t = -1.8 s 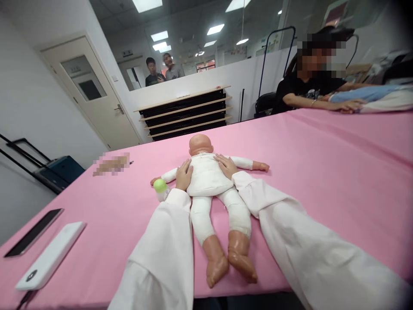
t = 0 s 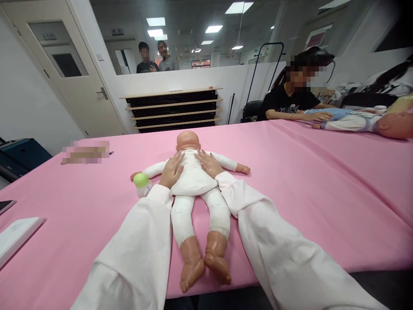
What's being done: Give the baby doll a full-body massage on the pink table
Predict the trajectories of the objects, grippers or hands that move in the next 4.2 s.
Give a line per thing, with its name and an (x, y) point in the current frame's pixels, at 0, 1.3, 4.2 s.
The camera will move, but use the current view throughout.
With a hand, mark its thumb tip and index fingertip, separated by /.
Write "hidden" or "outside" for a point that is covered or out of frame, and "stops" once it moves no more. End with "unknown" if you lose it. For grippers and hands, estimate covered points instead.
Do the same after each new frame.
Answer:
left hand: (183, 165)/(185, 155) (165, 161)/(167, 156) (187, 158)/(184, 150)
right hand: (199, 164)/(194, 154) (217, 157)/(218, 152) (206, 168)/(202, 162)

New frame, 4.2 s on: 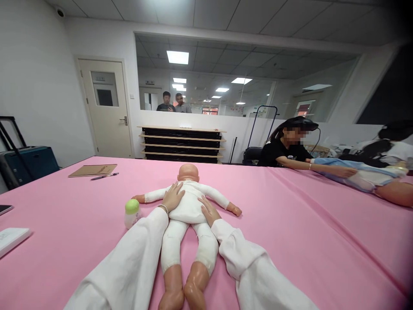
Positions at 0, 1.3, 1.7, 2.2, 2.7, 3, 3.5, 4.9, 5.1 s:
left hand: (184, 191)/(183, 183) (179, 203)/(183, 194) (178, 202)/(181, 193) (178, 202)/(181, 193) (178, 202)/(181, 193) (178, 202)/(181, 193) (190, 235)/(199, 223) (183, 242)/(190, 236) (179, 253)/(188, 256)
right hand: (200, 205)/(198, 198) (191, 188)/(191, 181) (207, 197)/(206, 190) (196, 260)/(186, 253) (194, 223)/(189, 226) (193, 254)/(184, 259) (201, 234)/(193, 236) (197, 237)/(191, 243) (197, 237)/(191, 243)

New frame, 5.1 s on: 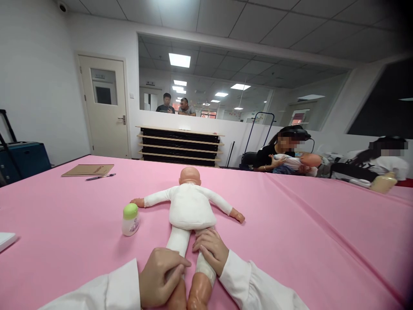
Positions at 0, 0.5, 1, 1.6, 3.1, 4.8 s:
left hand: (182, 265)/(191, 268) (183, 259)/(189, 270) (180, 253)/(190, 229) (176, 258)/(191, 244) (211, 206)/(208, 196) (165, 195)/(166, 194)
right hand: (200, 246)/(193, 252) (202, 251)/(194, 255) (199, 233)/(188, 226) (197, 215)/(196, 202) (201, 212)/(198, 203) unknown

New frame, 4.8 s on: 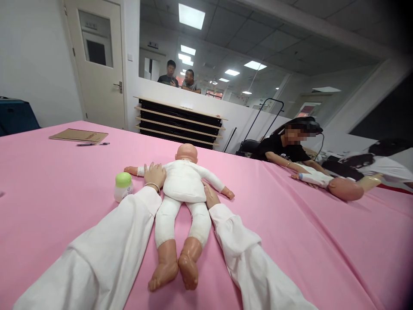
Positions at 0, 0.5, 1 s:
left hand: (162, 169)/(163, 169) (150, 166)/(139, 158) (197, 149)/(191, 141)

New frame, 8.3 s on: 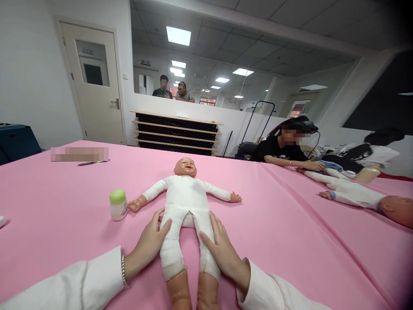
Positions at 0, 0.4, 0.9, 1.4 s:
left hand: (170, 217)/(167, 207) (176, 198)/(175, 188) (159, 195)/(155, 186) (164, 200)/(170, 194)
right hand: (204, 228)/(212, 209) (194, 195)/(198, 188) (198, 198)/(197, 190) (205, 194)/(203, 190)

